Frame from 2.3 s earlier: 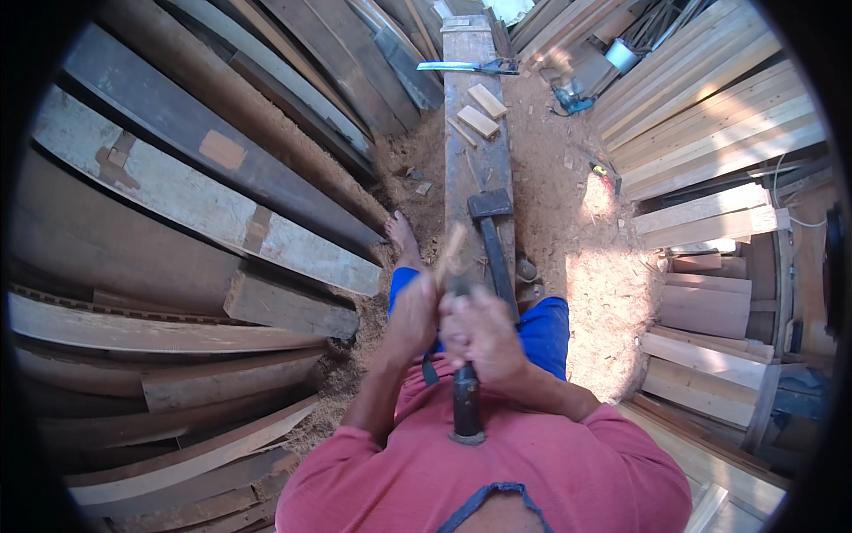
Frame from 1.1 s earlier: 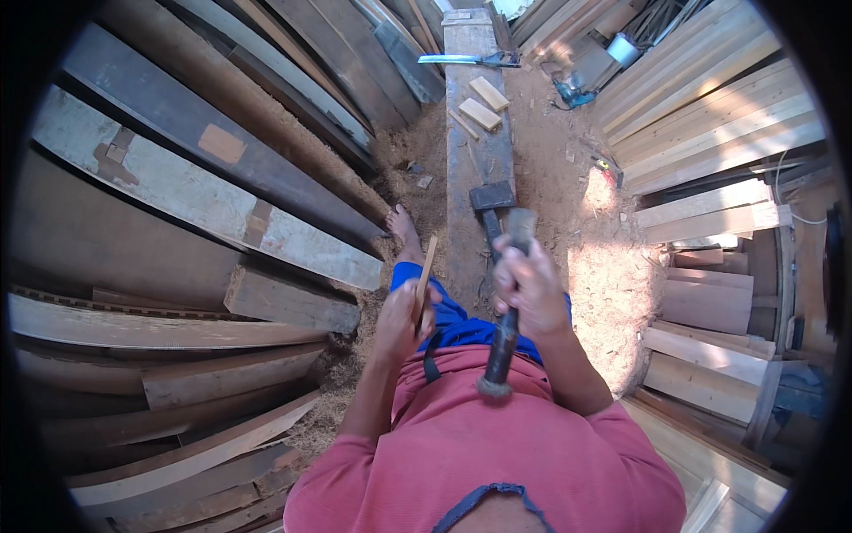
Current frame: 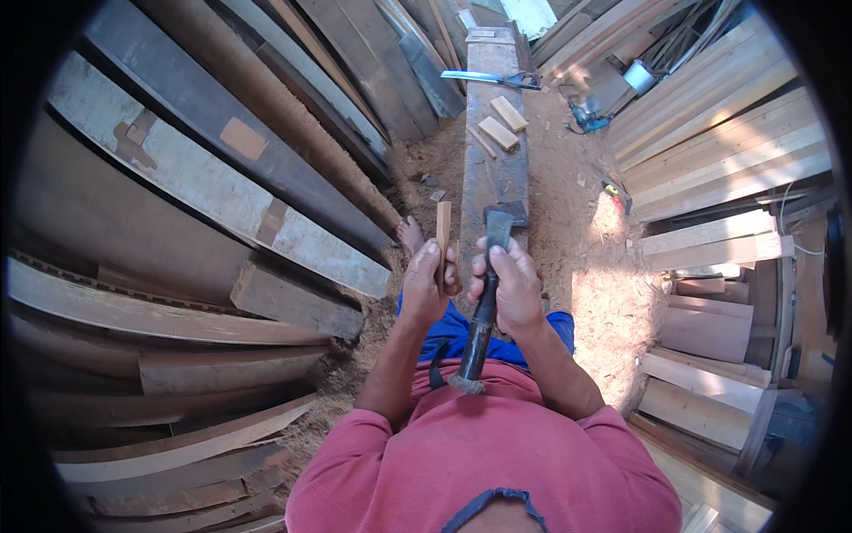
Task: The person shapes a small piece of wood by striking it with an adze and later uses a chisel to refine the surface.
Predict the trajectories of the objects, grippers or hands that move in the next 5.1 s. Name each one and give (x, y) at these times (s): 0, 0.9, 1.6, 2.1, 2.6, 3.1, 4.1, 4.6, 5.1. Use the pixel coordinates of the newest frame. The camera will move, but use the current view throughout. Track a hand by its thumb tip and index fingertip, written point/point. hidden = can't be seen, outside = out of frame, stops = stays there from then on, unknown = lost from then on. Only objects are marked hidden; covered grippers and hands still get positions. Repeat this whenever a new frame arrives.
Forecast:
wide chisel with dark handle: (487, 298) (539, 353) (508, 348) (521, 303) (474, 348) (478, 343) (473, 350) (529, 312) (501, 320)
thin wooden stick: (442, 243) (467, 346) (472, 316) (483, 293) (470, 272) (459, 251) (462, 261) (477, 299) (456, 254)
left hand: (430, 242)/(448, 255) (444, 342)/(448, 358) (448, 317)/(460, 336) (468, 295)/(475, 313) (453, 271)/(463, 292) (447, 262)/(457, 278) (449, 280)/(457, 288) (458, 308)/(454, 307) (470, 274)/(480, 262)
right hand: (495, 251)/(481, 248) (548, 306)/(532, 309) (519, 299)/(505, 304) (504, 264)/(504, 264) (474, 301)/(463, 304) (479, 298)/(466, 301) (467, 311)/(456, 317) (512, 276)/(510, 287) (493, 282)/(482, 282)

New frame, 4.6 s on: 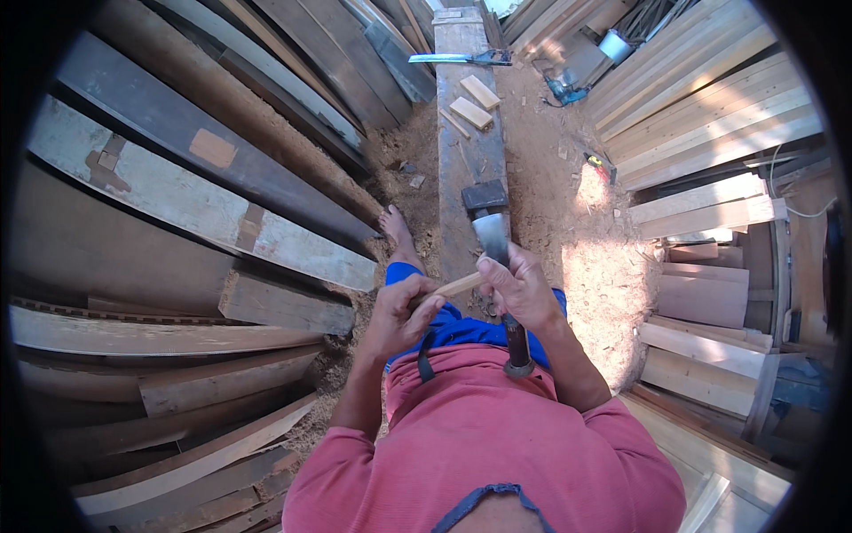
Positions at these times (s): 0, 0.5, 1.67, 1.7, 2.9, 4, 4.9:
wide chisel with dark handle: (507, 296) (481, 306) (429, 354) (428, 354) (491, 348) (472, 304) (506, 338)
thin wooden stick: (453, 288) (426, 243) (423, 251) (423, 252) (426, 334) (427, 251) (429, 321)
left hand: (435, 298)/(431, 297) (442, 263)/(452, 249) (401, 267)/(421, 280) (402, 272)/(420, 286) (408, 335)/(418, 336) (417, 257)/(436, 270) (415, 323)/(427, 341)
right hand: (485, 260)/(485, 271) (467, 268)/(457, 269) (421, 300)/(409, 306) (421, 303)/(410, 310) (500, 305)/(487, 314) (478, 251)/(466, 248) (512, 282)/(497, 284)

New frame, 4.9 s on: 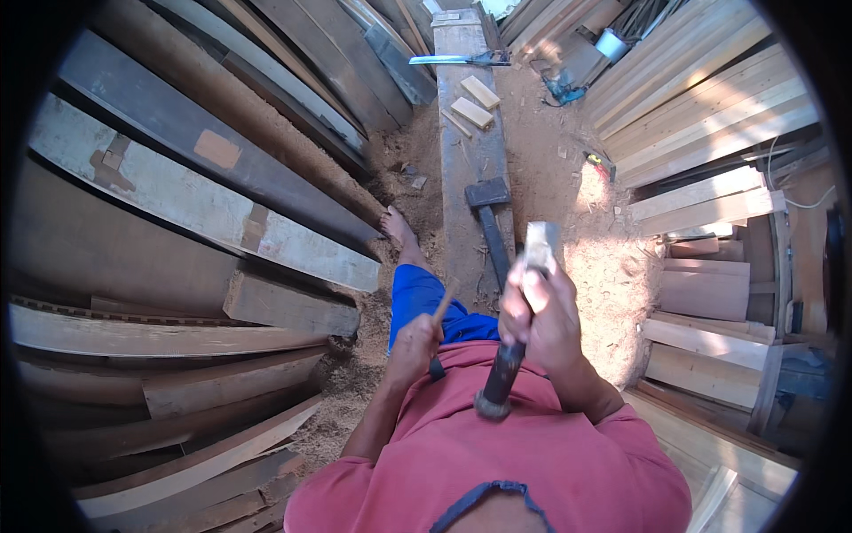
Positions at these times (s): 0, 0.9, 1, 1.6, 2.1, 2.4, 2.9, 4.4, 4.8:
wide chisel with dark handle: (519, 324) (450, 344) (455, 345) (453, 339) (521, 300) (504, 279) (455, 343) (455, 332) (508, 335)
thin wooden stick: (439, 313) (445, 224) (445, 223) (450, 219) (444, 292) (466, 274) (452, 221) (440, 210) (466, 311)
left hand: (425, 314)/(437, 334) (422, 234)/(444, 254) (427, 244)/(448, 266) (427, 237)/(440, 259) (422, 296)/(445, 325) (446, 275)/(470, 299) (425, 235)/(438, 258) (415, 225)/(437, 243) (436, 297)/(444, 317)
right hand: (525, 268)/(510, 271) (437, 293)/(427, 297) (443, 296)/(433, 300) (444, 285)/(434, 292) (513, 258)/(501, 252) (480, 240)/(473, 241) (443, 285)/(432, 292) (453, 263)/(436, 271) (508, 285)/(494, 291)

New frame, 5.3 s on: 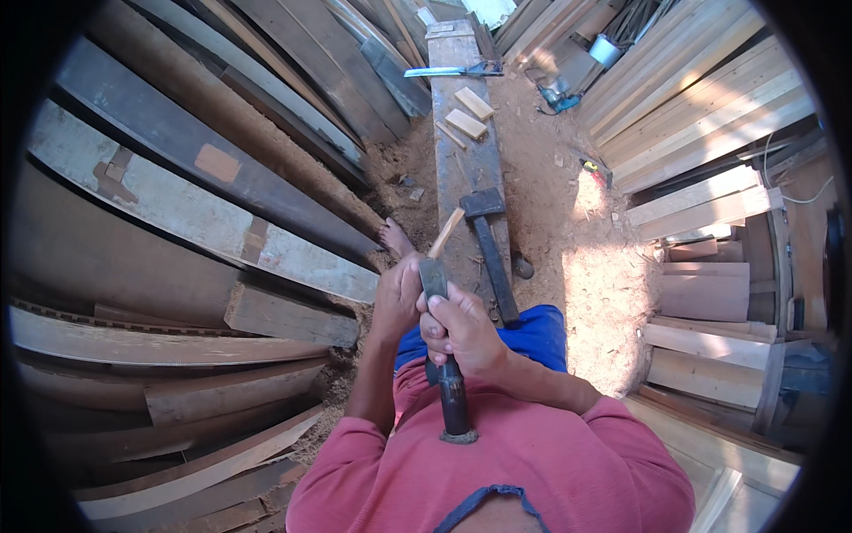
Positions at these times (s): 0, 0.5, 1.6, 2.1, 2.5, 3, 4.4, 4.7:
wide chisel with dark handle: (446, 348) (498, 299) (472, 351) (454, 344) (476, 350) (459, 338) (501, 339) (508, 296)
thin wooden stick: (443, 239) (436, 297) (456, 262) (452, 226) (453, 279) (443, 220) (454, 320) (450, 283)
left hand: (412, 257)/(427, 275) (414, 302)/(437, 329) (436, 295)/(442, 307) (425, 251)/(441, 261) (437, 306)/(444, 310) (418, 239)/(443, 263) (428, 325)/(436, 341) (429, 296)/(448, 319)
right hand: (432, 297)/(423, 302) (479, 262)/(470, 251) (477, 299)/(464, 308) (444, 291)/(434, 298) (473, 300)/(461, 307) (453, 275)/(442, 283) (508, 290)/(496, 297) (487, 259)/(487, 253)

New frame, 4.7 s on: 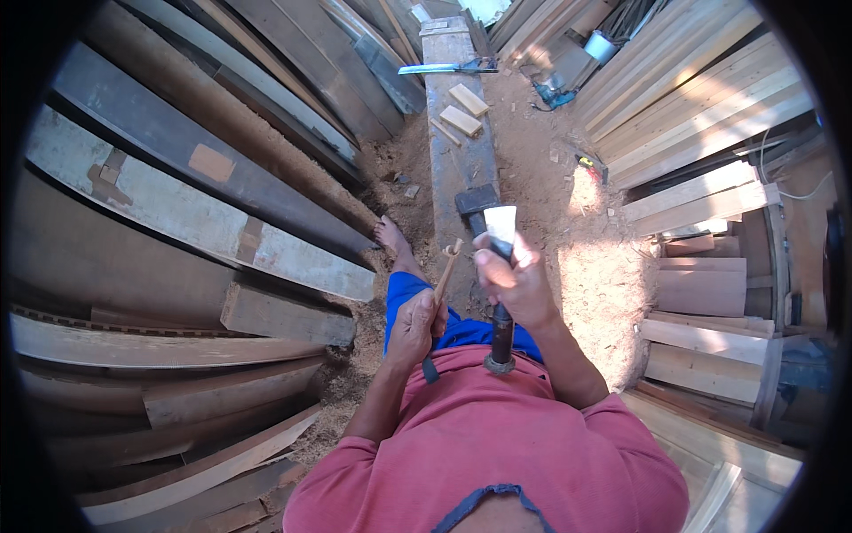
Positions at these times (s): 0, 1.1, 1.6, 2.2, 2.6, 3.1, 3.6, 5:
wide chisel with dark handle: (502, 292) (446, 345) (507, 334) (456, 350) (507, 318) (480, 300) (457, 354) (514, 307)
thin wooden stick: (443, 280) (436, 241) (441, 314) (445, 252) (425, 300) (439, 276) (444, 257) (419, 300)
left hand: (423, 294)/(442, 316) (419, 259)/(431, 272) (438, 327)/(441, 335) (426, 285)/(439, 294) (421, 311)/(429, 314) (433, 277)/(446, 289) (427, 287)/(444, 272) (414, 305)/(430, 318)
right hand: (479, 255)/(480, 249) (438, 286)/(425, 295) (521, 274)/(505, 280) (446, 296)/(435, 306) (494, 269)/(489, 269) (482, 249)/(470, 248) (447, 303)/(432, 311) (504, 264)/(496, 263)

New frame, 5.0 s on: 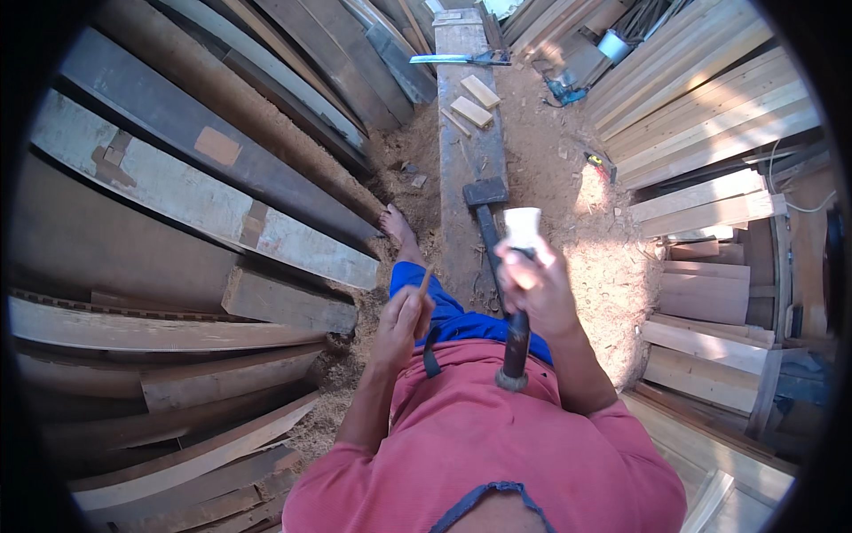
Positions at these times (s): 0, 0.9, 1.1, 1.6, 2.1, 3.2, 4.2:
wide chisel with dark handle: (519, 301) (482, 306) (475, 302) (455, 340) (546, 316) (451, 338) (499, 327)
thin wooden stick: (422, 290) (441, 254) (437, 235) (462, 239) (430, 308) (457, 213) (412, 288)
left hand: (417, 295)/(433, 309) (424, 257)/(446, 278) (420, 240)/(441, 259) (434, 272)/(453, 281) (415, 322)/(425, 342) (425, 225)/(438, 246) (399, 302)/(416, 318)
right hand: (511, 256)/(502, 256) (486, 255)/(475, 247) (484, 248)/(470, 247) (452, 291)/(439, 304) (568, 254)/(551, 263) (445, 279)/(432, 283) (508, 268)/(497, 270)

